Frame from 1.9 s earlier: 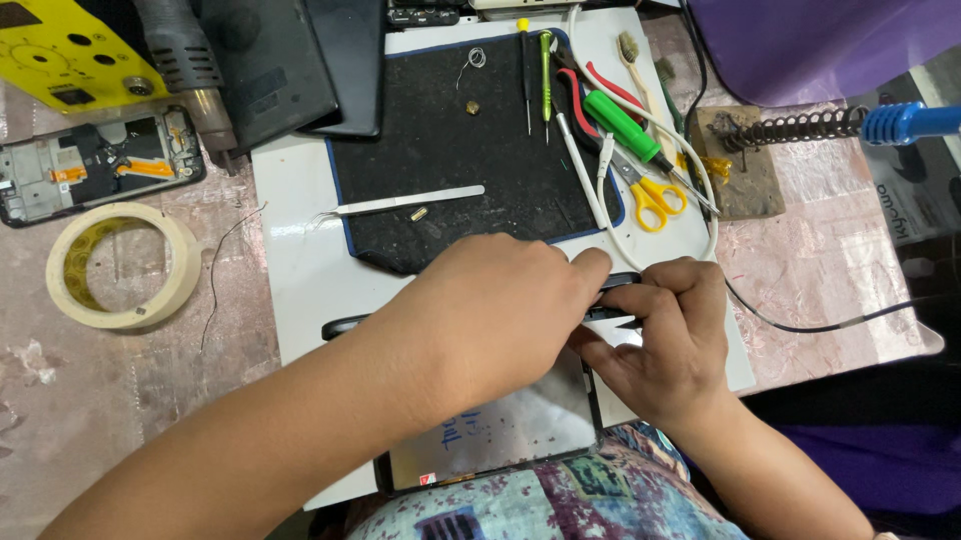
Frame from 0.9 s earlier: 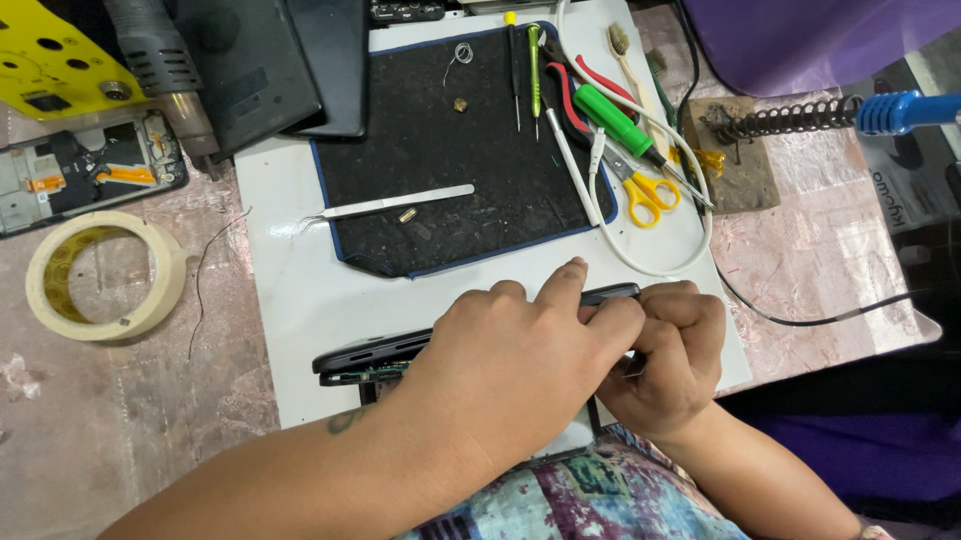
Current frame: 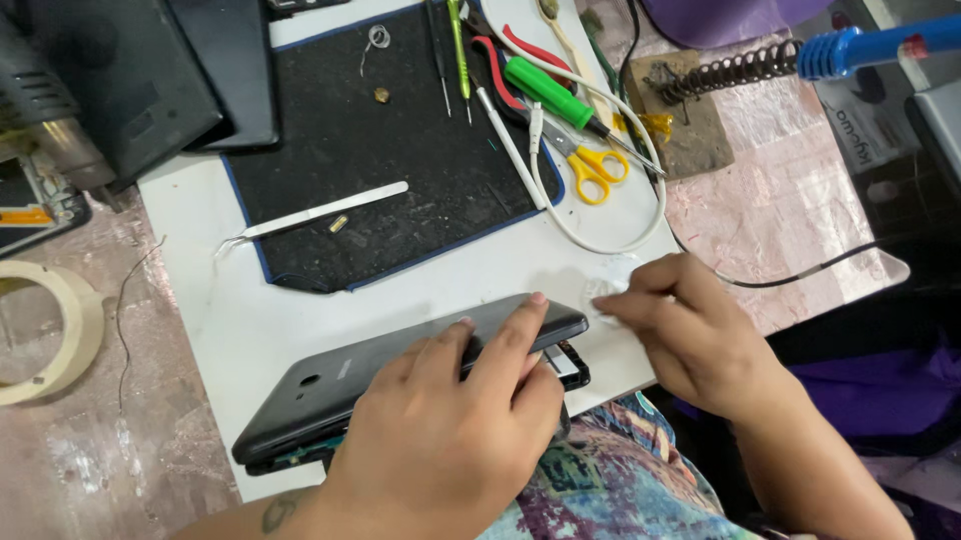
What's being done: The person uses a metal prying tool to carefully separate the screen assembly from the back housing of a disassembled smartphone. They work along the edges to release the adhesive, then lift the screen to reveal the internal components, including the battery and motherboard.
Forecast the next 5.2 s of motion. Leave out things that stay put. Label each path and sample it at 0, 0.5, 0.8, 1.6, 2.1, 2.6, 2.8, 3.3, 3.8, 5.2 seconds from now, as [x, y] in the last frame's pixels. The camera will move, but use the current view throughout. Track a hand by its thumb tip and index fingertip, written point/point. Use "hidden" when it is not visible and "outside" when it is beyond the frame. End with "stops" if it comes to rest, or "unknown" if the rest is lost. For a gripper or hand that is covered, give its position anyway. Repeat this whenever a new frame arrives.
dark gray Samsung back housing: [408, 375] [406, 381] [408, 380] [411, 380] [401, 361] [422, 348] [464, 317] [468, 313] [454, 324] [430, 371]
device body with motherboard and battery: [420, 414] [419, 433] [420, 431] [424, 428] [415, 389] [441, 372] [449, 363] [466, 343] [444, 355] [448, 409]
flat metal prying tool: hidden [663, 303] [654, 304] [653, 290] hidden hidden hidden hidden hidden [596, 386]
clear plastic disc pick: [604, 294] [618, 289] [627, 286] stops
left hand: [529, 388]/[511, 378] [537, 402]/[512, 390] [540, 405]/[509, 394] [531, 392]/[510, 384] [507, 381]/[501, 363] [463, 368]/[511, 337] [385, 479]/[429, 411] [396, 530]/[414, 499] [281, 499]/[271, 475] [317, 466]/[301, 419]
right hand: [636, 313]/[610, 299] [597, 325]/[566, 301] [583, 331]/[556, 298] [568, 321]/[549, 306] [626, 343]/[625, 312] [566, 335]/[551, 318] [569, 332]/[547, 312] [603, 314]/[578, 288] [572, 324]/[539, 308] [530, 392]/[473, 387]

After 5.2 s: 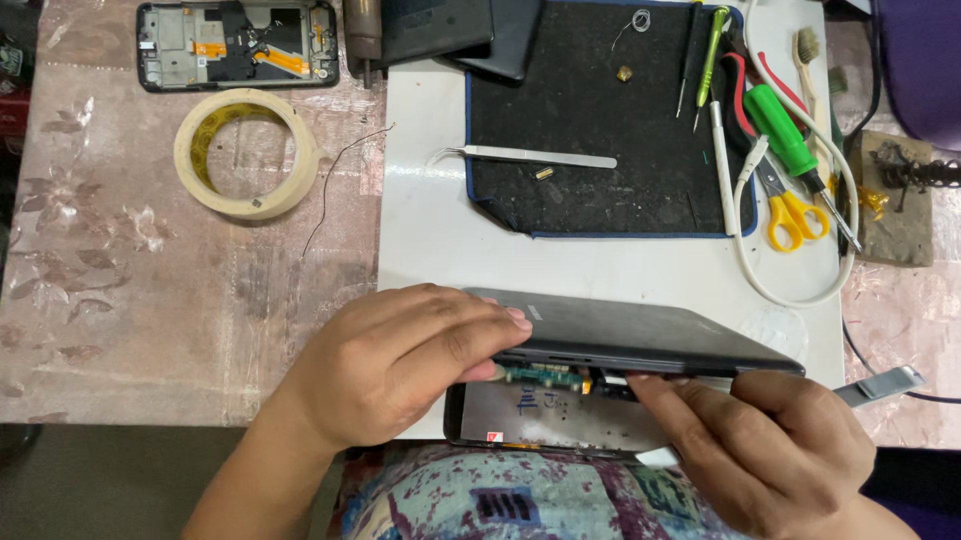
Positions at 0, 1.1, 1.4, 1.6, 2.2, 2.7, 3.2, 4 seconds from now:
dark gray Samsung back housing: [623, 336] [643, 314] [646, 312] [640, 300] [606, 251] [596, 240] [589, 233] [582, 212]
device body with motherboard and battery: [593, 381] [588, 378] [586, 379] [577, 380] [575, 376] [565, 384] stops
flat metal prying tool: [781, 418] [775, 425] [771, 427] [760, 439] [740, 441] [692, 435] [688, 428] [707, 314]
left hand: [504, 372]/[517, 324] [511, 339]/[522, 298] [514, 332]/[521, 290] [505, 305]/[511, 272] [507, 249]/[516, 186] [501, 215]/[515, 170] [501, 203]/[504, 151] [487, 177]/[495, 132]
right hand: [684, 399]/[646, 369] [663, 416]/[629, 393] [658, 415]/[627, 398] [655, 428]/[620, 414] [648, 448]/[614, 420] [621, 473]/[585, 415] [613, 472]/[579, 415] [641, 324]/[607, 296]

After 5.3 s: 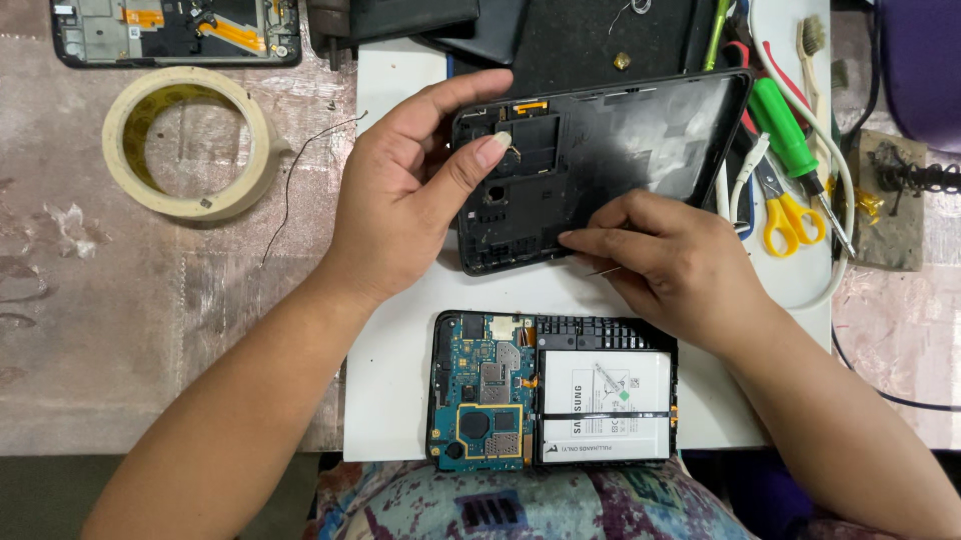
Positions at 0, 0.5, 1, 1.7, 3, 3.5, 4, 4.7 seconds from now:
dark gray Samsung back housing: [593, 168] [605, 170] [613, 176] [615, 178] [611, 175] [613, 173] [609, 164] [607, 165]
flat metal prying tool: [670, 251] [662, 253] [658, 251] [681, 256] [633, 267] [637, 264] [642, 265] [650, 264]
left hand: [500, 150]/[504, 84] [517, 201]/[499, 68] [510, 207]/[505, 96] [515, 214]/[513, 100] [518, 205]/[506, 95] [523, 207]/[514, 108] [519, 205]/[512, 95] [520, 204]/[515, 89]
right hand: [599, 271]/[569, 241] [590, 271]/[574, 246] [597, 267]/[591, 248] [613, 265]/[592, 238] [570, 289]/[550, 256] [571, 281]/[562, 260] [576, 292]/[547, 259] [576, 280]/[565, 257]

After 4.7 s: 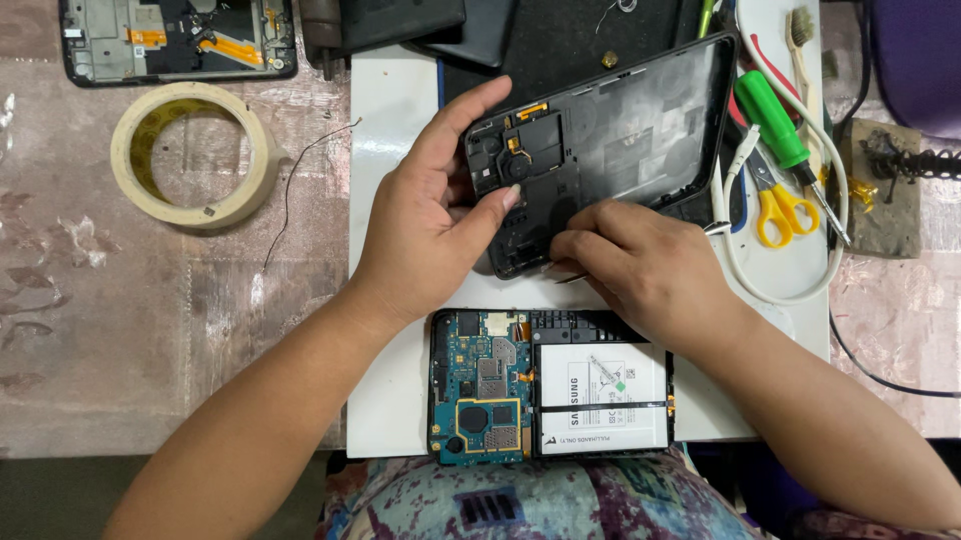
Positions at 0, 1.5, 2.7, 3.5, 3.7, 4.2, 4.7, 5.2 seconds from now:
dark gray Samsung back housing: [598, 154] outside outside outside outside outside outside outside
flat metal prying tool: [646, 253] [692, 149] [773, 27] [764, 48] [774, 25] [794, 24] [799, 12] [705, 127]
small round brass piece: [608, 58] [608, 58] [608, 58] [650, 34] hidden hidden hidden outside
left hand: [513, 198]/[502, 83] [296, 31]/outside [276, 13]/outside [262, 18]/outside [253, 18]/outside [248, 12]/outside outside outside
right hand: [573, 272]/[561, 250] [576, 178]/[547, 151] [673, 3]/outside [652, 36]/[655, 15] [673, 8]/outside outside outside [582, 141]/[574, 96]

